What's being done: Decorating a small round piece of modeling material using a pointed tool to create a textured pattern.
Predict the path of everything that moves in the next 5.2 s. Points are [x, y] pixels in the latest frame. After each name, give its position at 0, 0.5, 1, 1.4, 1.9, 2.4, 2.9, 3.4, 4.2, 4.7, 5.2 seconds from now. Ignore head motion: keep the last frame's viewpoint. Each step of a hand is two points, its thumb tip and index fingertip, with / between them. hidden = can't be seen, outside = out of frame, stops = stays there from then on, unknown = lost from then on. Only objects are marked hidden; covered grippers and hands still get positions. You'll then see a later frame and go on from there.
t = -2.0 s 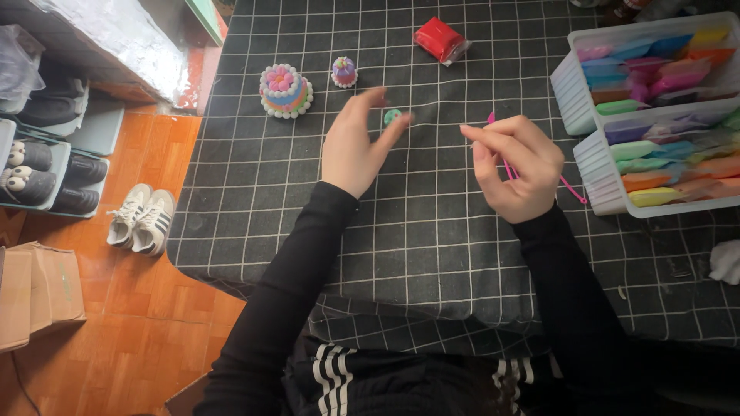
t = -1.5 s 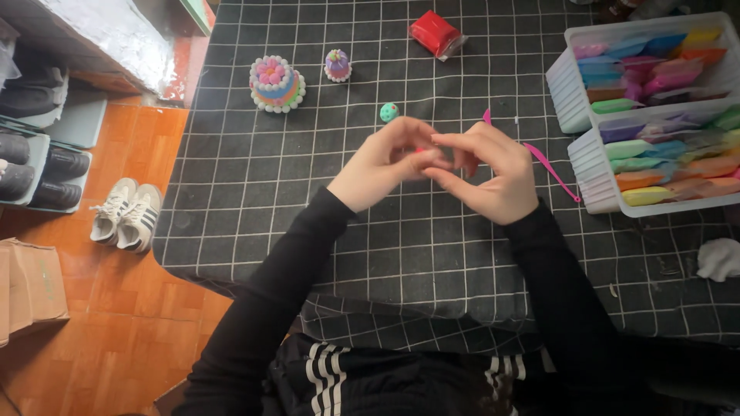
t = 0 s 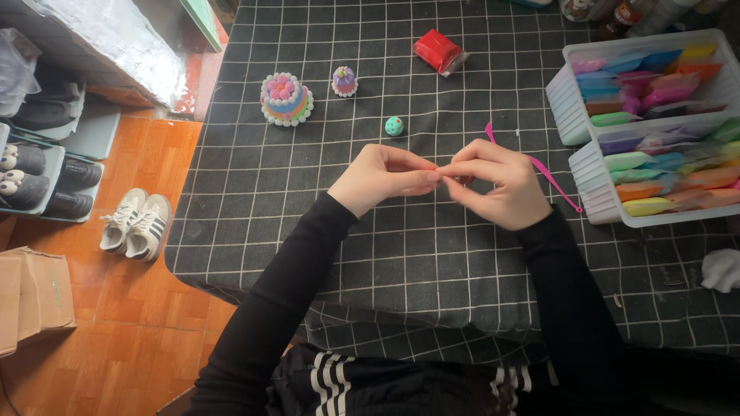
small lump of red clay: [437, 170] [435, 169] [433, 168] [433, 169] [433, 169] [438, 169] [442, 169] [441, 168] [432, 154] hidden hidden
left hand: [442, 179]/[442, 172] [441, 180]/[441, 173] [441, 176]/[445, 167] [440, 177]/[444, 168] [441, 178]/[444, 167] [442, 164]/[447, 163] [441, 173]/[447, 169] [441, 173]/[446, 169] [435, 157]/[443, 150] [433, 150]/[436, 147] [431, 149]/[435, 139]
right hand: [443, 177]/[441, 173] [457, 159]/[460, 153] [458, 148]/[454, 145] [457, 154]/[458, 152] [456, 155]/[458, 147] [453, 159]/[455, 152] [446, 166]/[448, 162] [445, 167]/[447, 164] [455, 154]/[457, 151] stops

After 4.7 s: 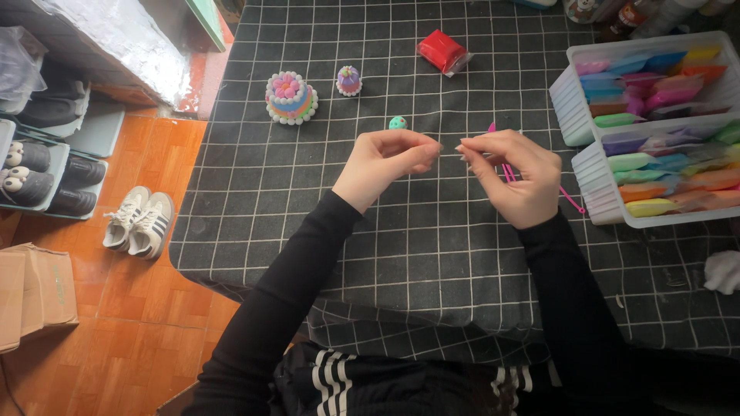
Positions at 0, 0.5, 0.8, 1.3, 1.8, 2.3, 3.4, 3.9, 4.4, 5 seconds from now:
mint green clay ball with red dots: [398, 124] [398, 124] [398, 124] [398, 124] [398, 124] [398, 124] [402, 123] [445, 139] [445, 138] [451, 144]
left hand: [437, 149]/[440, 146] [435, 148]/[438, 138] [414, 122]/[427, 118] [379, 105]/[388, 97] [359, 105]/[381, 99] [409, 127]/[393, 103] [410, 134]/[399, 112] [450, 153]/[448, 124] [446, 148]/[456, 125] [446, 148]/[463, 131]
right hand: [462, 149]/[464, 143] [459, 150]/[461, 145] [459, 154]/[460, 150] [460, 151]/[457, 149] [455, 156]/[456, 151] [458, 153]/[456, 148] [458, 154]/[460, 144] [471, 153]/[480, 144] [479, 150]/[484, 139] [476, 154]/[481, 145]

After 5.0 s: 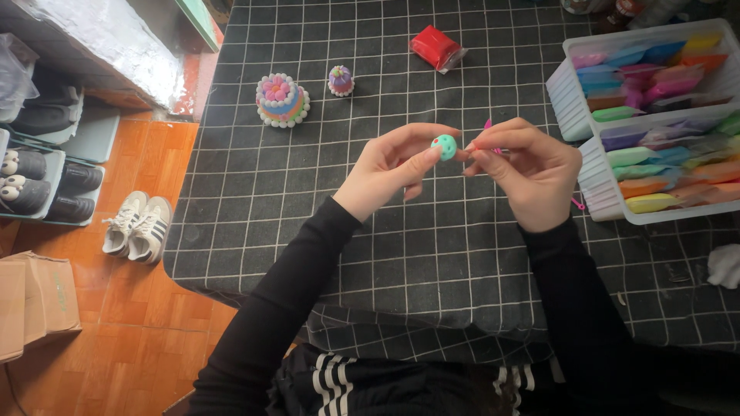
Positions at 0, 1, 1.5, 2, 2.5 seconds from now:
mint green clay ball with red dots: [444, 147] [447, 151] [449, 162] [446, 158] [445, 157]
left hand: [440, 149]/[457, 131] [447, 157]/[457, 137] [452, 172]/[458, 148] [450, 170]/[455, 147] [447, 166]/[454, 152]
right hand: [472, 154]/[477, 144] [464, 158]/[473, 147] [458, 160]/[466, 151] [458, 161]/[463, 151] [481, 164]/[460, 154]

